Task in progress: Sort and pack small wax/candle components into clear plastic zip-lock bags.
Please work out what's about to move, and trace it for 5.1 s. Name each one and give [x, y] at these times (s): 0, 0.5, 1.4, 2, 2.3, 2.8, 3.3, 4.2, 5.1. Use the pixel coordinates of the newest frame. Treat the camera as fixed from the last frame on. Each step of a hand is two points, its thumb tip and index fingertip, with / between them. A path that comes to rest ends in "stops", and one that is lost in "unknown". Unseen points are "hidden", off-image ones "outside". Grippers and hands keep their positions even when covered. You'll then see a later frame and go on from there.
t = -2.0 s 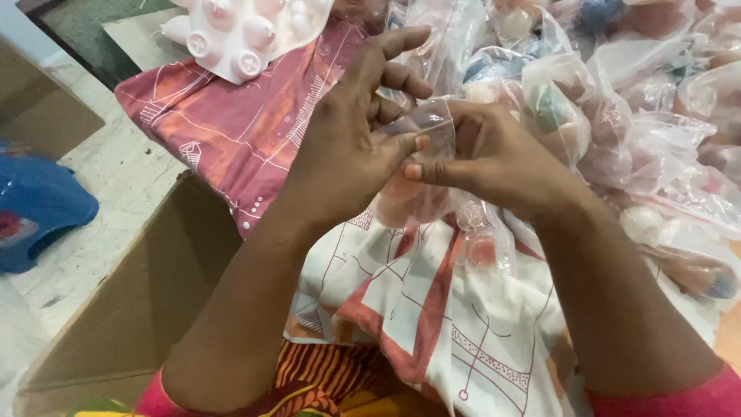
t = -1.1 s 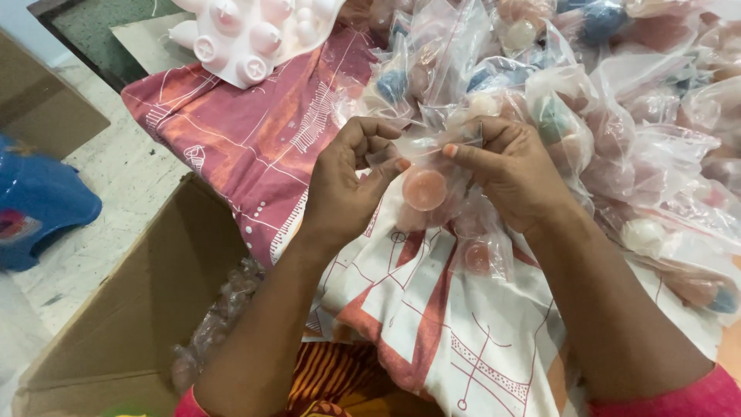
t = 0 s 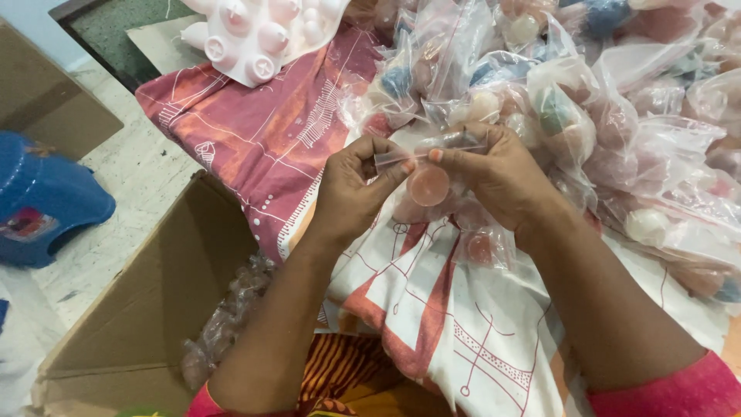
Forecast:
small zip bag with round pink wax pieces: [428, 183] [431, 183] [431, 181] [432, 182] [433, 182] [436, 183] [437, 184] [433, 180] [404, 145]
left hand: [412, 167]/[407, 160] [411, 163]/[411, 158] [409, 161]/[410, 158] [410, 165]/[408, 160] [397, 158]/[394, 159] [412, 170]/[411, 165] [419, 174]/[413, 168] [407, 163]/[403, 159] [405, 164]/[400, 138]
right hand: [435, 154]/[430, 147] [433, 160]/[425, 152] [445, 148]/[442, 141] [451, 139]/[451, 138] [456, 135]/[458, 135] [439, 159]/[439, 148] [440, 162]/[439, 157] [456, 143]/[457, 140] [451, 138]/[446, 125]

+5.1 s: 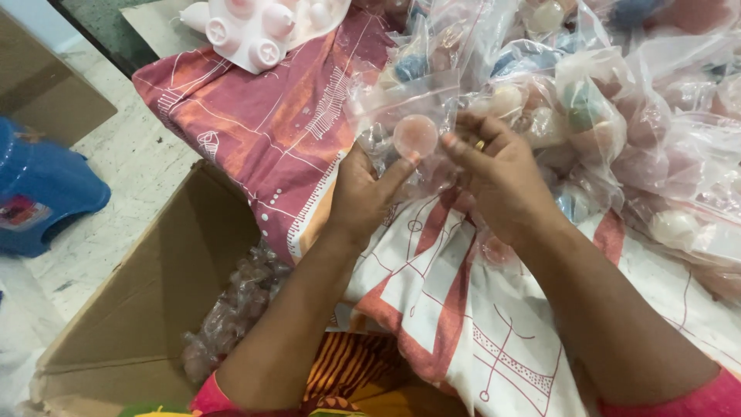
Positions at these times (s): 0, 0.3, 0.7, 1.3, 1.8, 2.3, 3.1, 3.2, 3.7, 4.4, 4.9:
small zip bag with round pink wax pieces: [412, 137] [395, 127] [249, 144] [204, 249] [265, 270] hidden hidden hidden hidden hidden hidden
small zip bag with red, white and pink wax pieces: [494, 246] [494, 246] hidden hidden hidden hidden [522, 213] [509, 213] [474, 200] [488, 139] [485, 123]
left hand: [414, 156]/[408, 129] [400, 140]/[398, 126] [258, 174]/[250, 130] [223, 248]/[233, 244] [275, 264]/[282, 265] [184, 234]/[187, 194] [535, 256]/[516, 197] [512, 241]/[501, 183] [440, 189]/[433, 149] [470, 118]/[466, 117] [434, 93]/[400, 84]
right hand: [462, 129]/[457, 116] [427, 152]/[426, 144] [291, 176]/[305, 154] [196, 252]/[215, 204] [204, 258]/[214, 220] [146, 239]/[160, 210] [534, 193]/[520, 177] [537, 193]/[510, 173] [512, 200]/[514, 187] [522, 125]/[530, 119] [533, 114]/[533, 102]

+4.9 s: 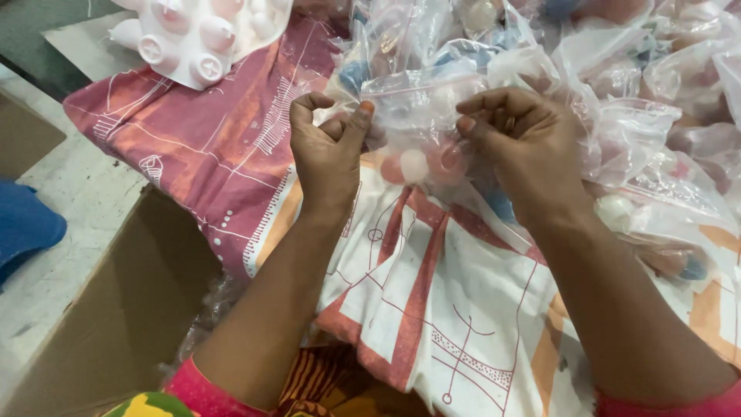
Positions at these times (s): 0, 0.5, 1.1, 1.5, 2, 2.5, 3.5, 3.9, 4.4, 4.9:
small zip bag with red, white and pink wax pieces: [419, 133] [414, 138] [422, 146] [414, 128] [166, 238] [212, 281] hidden hidden hidden hidden
large bag with green, orange and pink wax pieces: [523, 72] [523, 72] [523, 72] [523, 72] [523, 72] [523, 72] [523, 72] [523, 72] [546, 68] [454, 109]
left hand: [367, 107]/[335, 98] [372, 110]/[372, 108] [355, 102]/[355, 86] [409, 144]/[375, 79] [150, 267]/[144, 208] [222, 282]/[222, 269] [225, 209]/[223, 168] [512, 83]/[483, 38] [488, 61]/[499, 50] [406, 51]/[418, 37]
right hand: [462, 123]/[461, 111] [448, 149]/[450, 107] [466, 122]/[462, 121] [463, 122]/[461, 121] [214, 253]/[219, 234] [208, 292]/[211, 262] [206, 205]/[195, 194] [604, 31]/[623, 7] [609, 60]/[632, 52] [507, 98]/[523, 61]

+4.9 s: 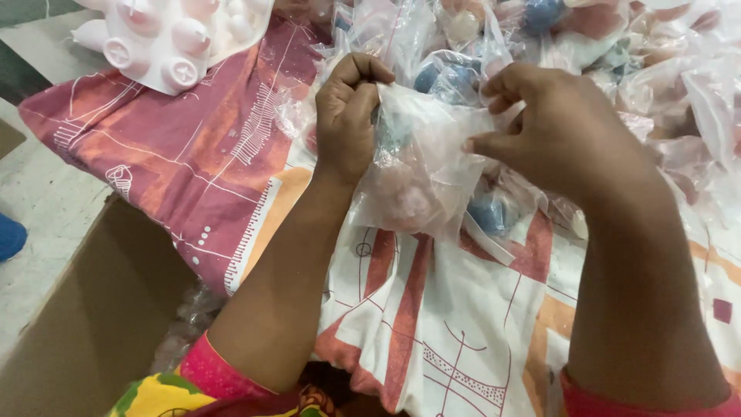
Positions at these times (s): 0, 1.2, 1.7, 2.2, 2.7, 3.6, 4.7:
large bag with green, orange and pink wax pieces: [419, 164] [404, 122] [455, 113] [445, 114] [434, 120] [433, 131] [320, 148]
left hand: [374, 90]/[385, 78] [346, 57]/[344, 80] [407, 70]/[384, 41] [372, 63]/[379, 45] [382, 71]/[378, 40] [378, 69]/[369, 51] [300, 123]/[279, 81]
right hand: [475, 144]/[491, 106] [429, 140]/[433, 138] [522, 52]/[528, 61] [488, 77]/[495, 24] [490, 93]/[503, 59] [488, 65]/[498, 47] [368, 134]/[379, 103]

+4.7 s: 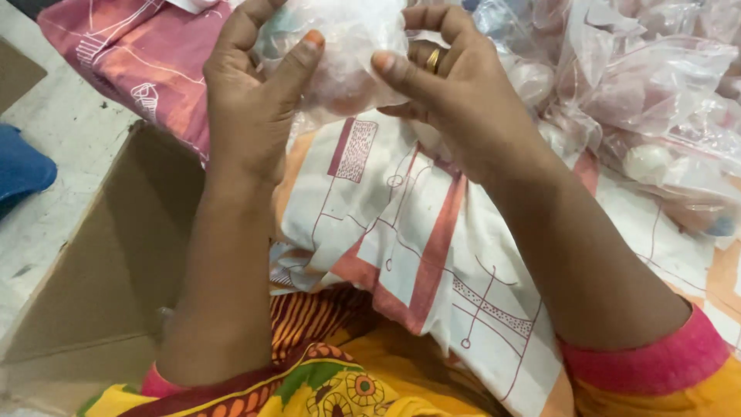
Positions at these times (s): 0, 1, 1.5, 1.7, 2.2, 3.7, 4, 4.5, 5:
large bag with green, orange and pink wax pieces: [338, 56] [201, 242] [255, 244] [255, 238] hidden hidden hidden hidden hidden
small zip bag with cream and pale pink wax pieces: hidden hidden hidden hidden [365, 128] [437, 118] [434, 124] stops
left hand: [317, 41]/outside [201, 264]/[184, 241] [261, 256]/[239, 235] [258, 274]/[234, 244] [140, 192]/[110, 148] [431, 70]/[428, 71] [440, 82]/[439, 77] [448, 92]/[444, 93] [446, 95]/[444, 89]
right hand: [390, 52]/[405, 21] [222, 236]/[218, 218] [278, 227]/[273, 220] [268, 230]/[266, 222] [80, 150]/[91, 148] [488, 103]/[500, 107] [469, 119]/[478, 110] [457, 110]/[470, 107] [457, 102]/[466, 102]

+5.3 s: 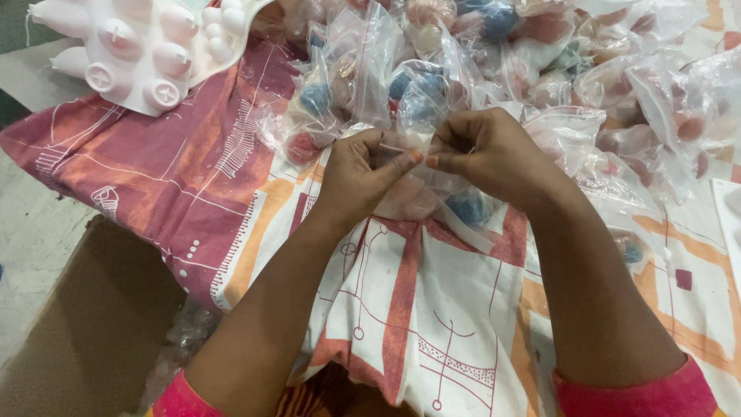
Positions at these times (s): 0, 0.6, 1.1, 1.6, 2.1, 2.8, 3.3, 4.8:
small zip bag with cream and pale pink wax pieces: [410, 188] [407, 185] [406, 175] [405, 160] [412, 145] [313, 145] [77, 308] hidden
tall zip bag with pink and peach wax pieces: [361, 72] [361, 72] [361, 72] [361, 72] [361, 72] hidden hidden [386, 96]
left hand: [416, 157]/[417, 152] [411, 157]/[411, 152] [399, 148]/[402, 144] [371, 124]/[381, 125] [357, 114]/[372, 119] [306, 182]/[319, 161] [97, 307]/[119, 291] [378, 106]/[371, 78]
right hand: [428, 161]/[440, 166] [431, 173]/[435, 167] [448, 162]/[455, 165] [443, 153]/[446, 159] [455, 114]/[460, 122] [338, 164]/[340, 140] [44, 304]/[70, 254] [400, 97]/[392, 90]

